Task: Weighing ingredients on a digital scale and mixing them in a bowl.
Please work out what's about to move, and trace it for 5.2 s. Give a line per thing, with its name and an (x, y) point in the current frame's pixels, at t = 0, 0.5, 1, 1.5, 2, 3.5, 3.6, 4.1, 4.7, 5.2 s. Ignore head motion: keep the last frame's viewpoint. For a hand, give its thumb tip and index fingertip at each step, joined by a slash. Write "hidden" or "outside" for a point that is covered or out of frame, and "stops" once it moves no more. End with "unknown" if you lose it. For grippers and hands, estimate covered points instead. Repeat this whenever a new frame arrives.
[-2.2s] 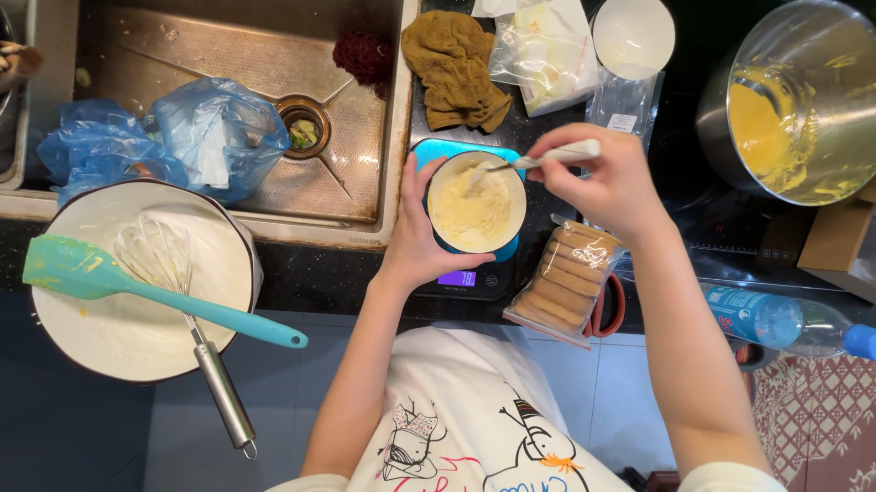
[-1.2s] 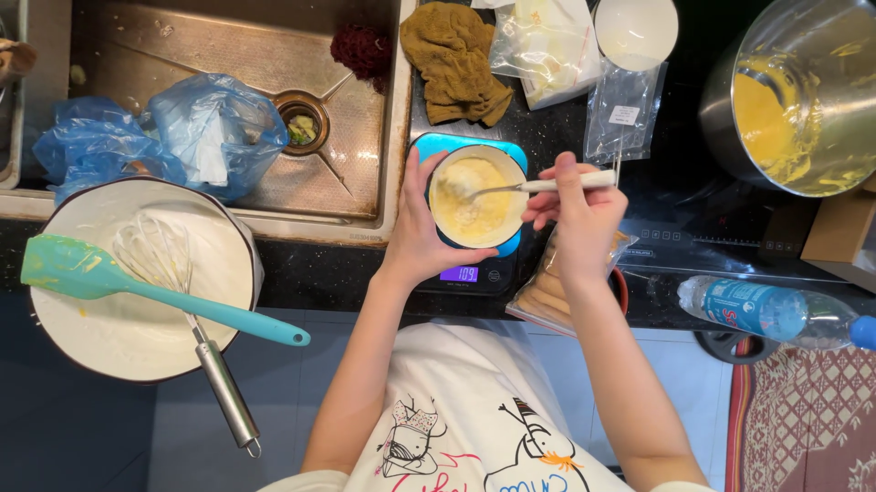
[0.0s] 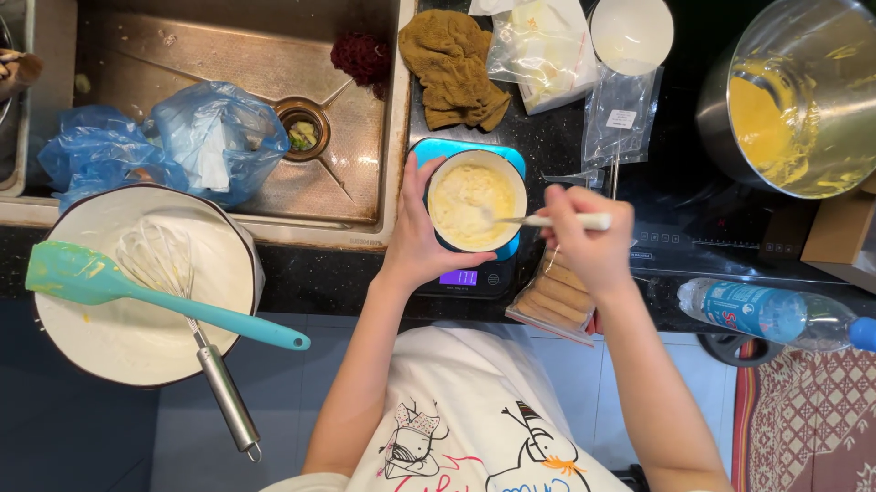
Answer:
metal spoon with white handle: (537, 221) (540, 210) (540, 212) (539, 211) (537, 211) (539, 209) (538, 209) (539, 210) (539, 210) (543, 200)
left hand: (492, 257)/(408, 154) (489, 291)/(476, 258) (493, 300)/(497, 270) (486, 303)/(495, 270) (480, 299)/(485, 267) (465, 280)/(442, 258) (483, 296)/(482, 272) (487, 302)/(495, 274) (486, 303)/(495, 274) (485, 257)/(435, 208)
right hand: (546, 192)/(538, 213) (550, 183)/(540, 205) (546, 190)/(540, 207) (546, 190)/(541, 204) (543, 191)/(537, 205) (545, 190)/(539, 204) (545, 189)/(539, 203) (545, 189)/(540, 202) (546, 189)/(540, 202) (553, 185)/(545, 196)

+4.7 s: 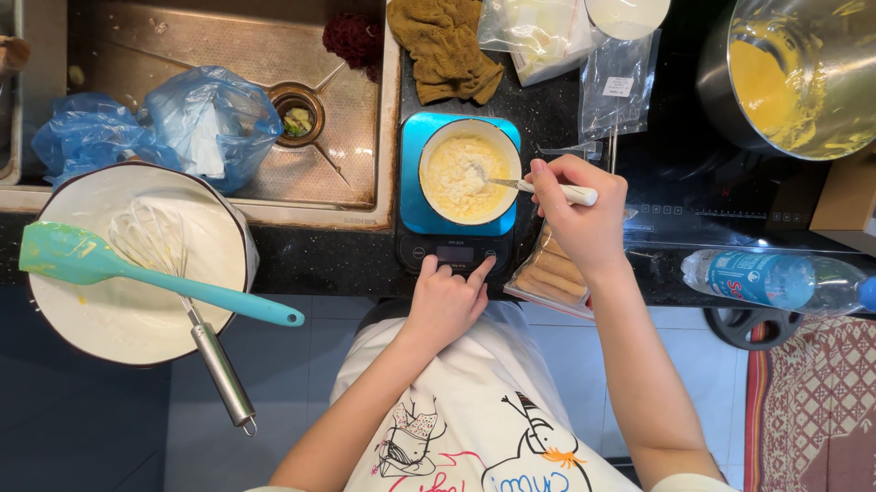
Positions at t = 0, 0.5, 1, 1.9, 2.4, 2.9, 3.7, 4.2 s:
metal spoon with white handle: (528, 187) (532, 177) (534, 182) (532, 184) (512, 184) (551, 162) (533, 183) (529, 179)
left hand: (481, 287)/(490, 259) (476, 237)/(422, 186) (481, 233)/(392, 134) (485, 231)/(395, 131) (486, 235)/(405, 127) stops
right hand: (534, 165)/(529, 179) (541, 161)/(534, 174) (538, 162)/(529, 182) (534, 160)/(533, 180) (525, 190)/(521, 180) (559, 150)/(574, 166) (534, 152)/(532, 176) (529, 151)/(537, 177)

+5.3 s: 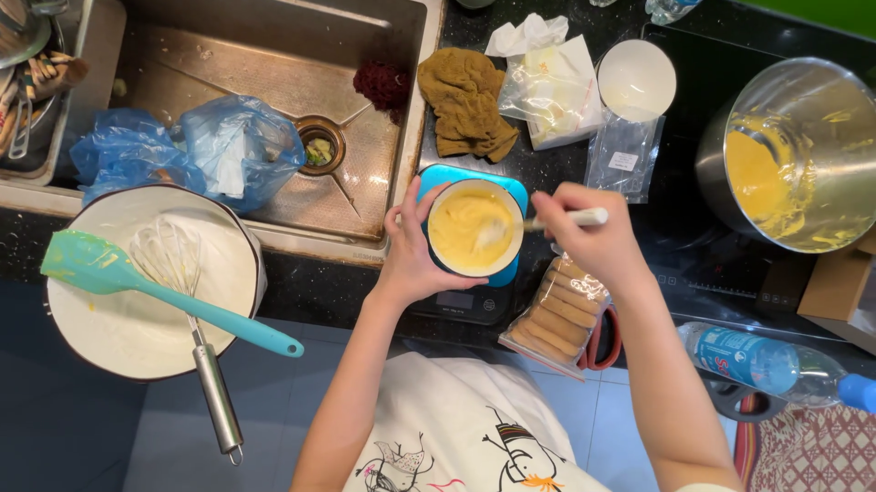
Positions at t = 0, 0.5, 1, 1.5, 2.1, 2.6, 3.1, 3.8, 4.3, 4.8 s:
metal spoon with white handle: (539, 224) (539, 224) (502, 249) (531, 187) (525, 251) (536, 230) (472, 250) (506, 301) (554, 255) (529, 232)
right hand: (528, 210)/(541, 233) (527, 218)/(544, 237) (510, 255)/(505, 247) (527, 190)/(525, 181) (528, 232)/(544, 257) (528, 234)/(546, 240) (472, 277)/(483, 259) (527, 348)/(517, 326) (588, 285)/(575, 278) (550, 218)/(545, 225)

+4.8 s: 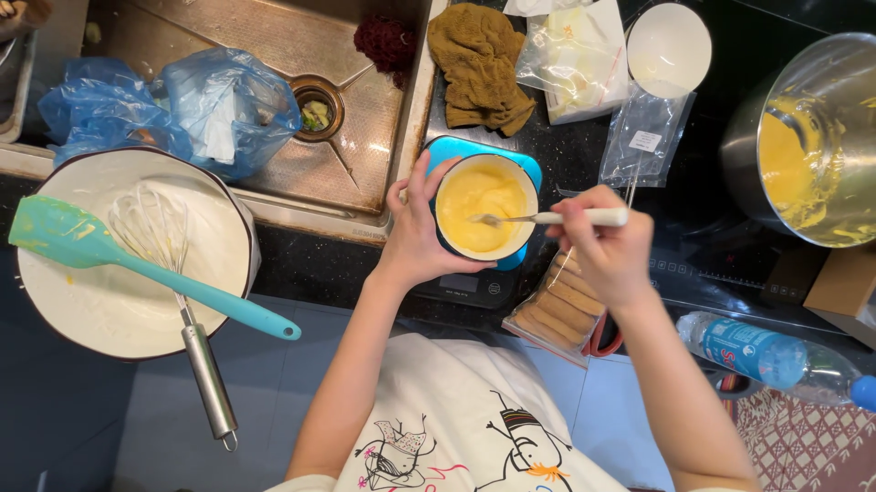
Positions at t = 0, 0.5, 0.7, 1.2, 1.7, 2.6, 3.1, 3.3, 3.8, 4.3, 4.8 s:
metal spoon with white handle: (542, 219) (549, 208) (558, 207) (553, 210) (542, 177) (527, 169) (535, 252) (532, 227) (549, 213) (549, 237) (556, 230)
left hand: (490, 267)/(423, 155) (490, 268)/(421, 152) (491, 267)/(420, 152) (491, 263)/(420, 150) (488, 263)/(419, 154) (475, 266)/(420, 159) (501, 274)/(417, 200) (488, 283)/(413, 176) stops
right hand: (566, 205)/(559, 211) (565, 199)/(574, 221) (562, 203)/(575, 226) (555, 212)/(575, 225) (548, 192)/(566, 182) (538, 191)/(546, 178) (543, 259)/(562, 265) (543, 235)/(558, 230) (551, 219)/(577, 224) (547, 233)/(559, 255) (551, 235)/(566, 247)

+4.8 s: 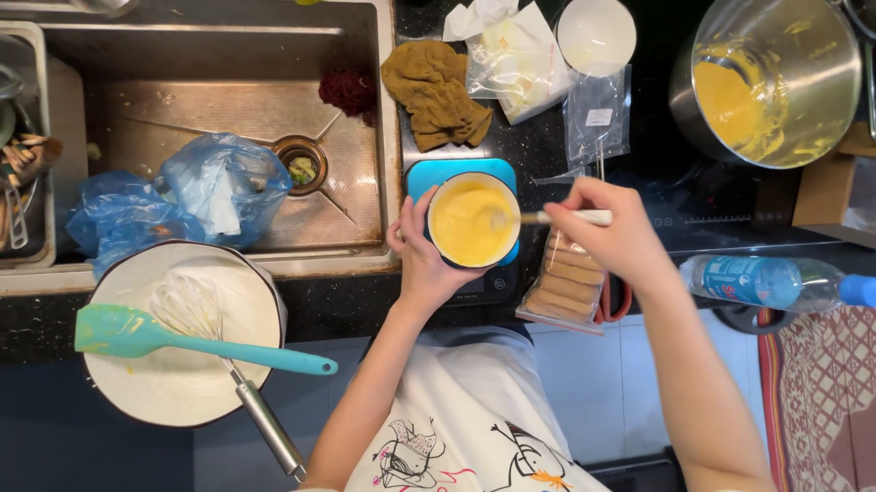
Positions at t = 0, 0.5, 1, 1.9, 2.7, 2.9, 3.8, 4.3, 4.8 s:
metal spoon with white handle: (542, 217) (548, 207) (541, 200) (521, 228) (517, 234) (529, 232) (495, 239) (541, 228) (519, 212)
left hand: (492, 263)/(406, 199) (493, 268)/(409, 194) (493, 273)/(406, 191) (477, 273)/(397, 178) (475, 268)/(395, 178) (476, 266)/(395, 178) (478, 268)/(411, 171) (477, 264)/(419, 176) (475, 263)/(414, 181)
right hand: (538, 223)/(555, 231) (543, 220)/(555, 218) (539, 211)/(553, 213) (526, 242)/(538, 236) (537, 216)/(550, 234) (548, 217)/(558, 235) (519, 254)/(517, 244) (550, 221)/(568, 236) (556, 195)/(541, 206)

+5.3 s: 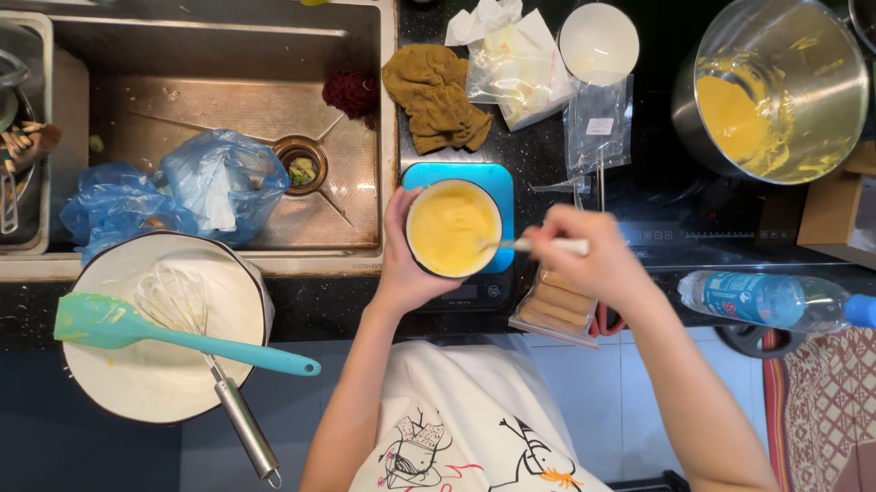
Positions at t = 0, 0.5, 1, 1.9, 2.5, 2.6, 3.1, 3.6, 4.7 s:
metal spoon with white handle: (520, 245) (509, 256) (515, 254) (493, 241) (485, 249) (506, 225) (469, 240) (512, 254) (490, 217)
left hand: (467, 273)/(401, 187) (471, 268)/(401, 185) (471, 276)/(403, 182) (462, 273)/(393, 192) (459, 272)/(388, 189) (459, 273)/(388, 188) (461, 280)/(399, 176) (463, 270)/(387, 188) (455, 272)/(375, 187)
right hand: (519, 242)/(532, 251) (518, 255)/(532, 254) (532, 261)/(539, 247) (510, 229)/(521, 253) (491, 234)/(518, 240) (497, 232)/(525, 238) (493, 248)/(496, 241) (518, 242)/(541, 256) (494, 216)/(519, 228)

